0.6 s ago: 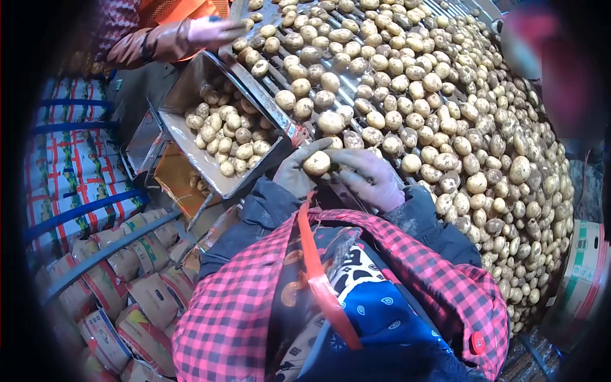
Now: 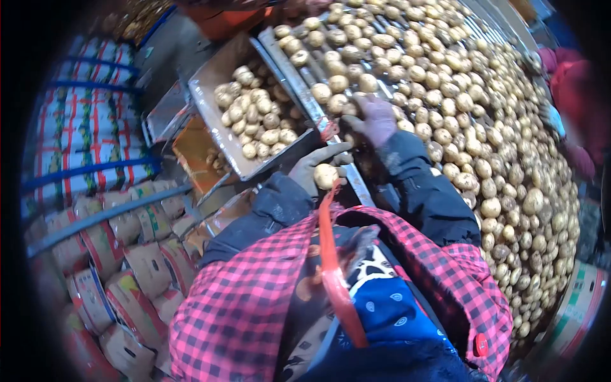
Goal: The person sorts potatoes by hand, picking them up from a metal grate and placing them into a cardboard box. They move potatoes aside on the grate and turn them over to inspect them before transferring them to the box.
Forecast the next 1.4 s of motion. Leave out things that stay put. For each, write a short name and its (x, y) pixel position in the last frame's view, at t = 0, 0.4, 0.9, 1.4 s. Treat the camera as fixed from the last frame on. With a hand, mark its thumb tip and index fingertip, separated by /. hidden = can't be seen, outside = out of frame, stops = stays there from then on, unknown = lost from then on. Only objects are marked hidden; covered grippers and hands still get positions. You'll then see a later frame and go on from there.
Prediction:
small pale yellow potato: (326, 176) (320, 197) (233, 111) hidden
large round tan potato: (354, 114) (338, 177) (263, 101) hidden
left hand: (328, 148)/(346, 147) (329, 154)/(353, 162) (253, 106)/(248, 100) (275, 124)/(263, 114)
right hand: (346, 121)/(354, 98) (352, 148)/(345, 147) (334, 164)/(341, 130) (334, 162)/(341, 128)

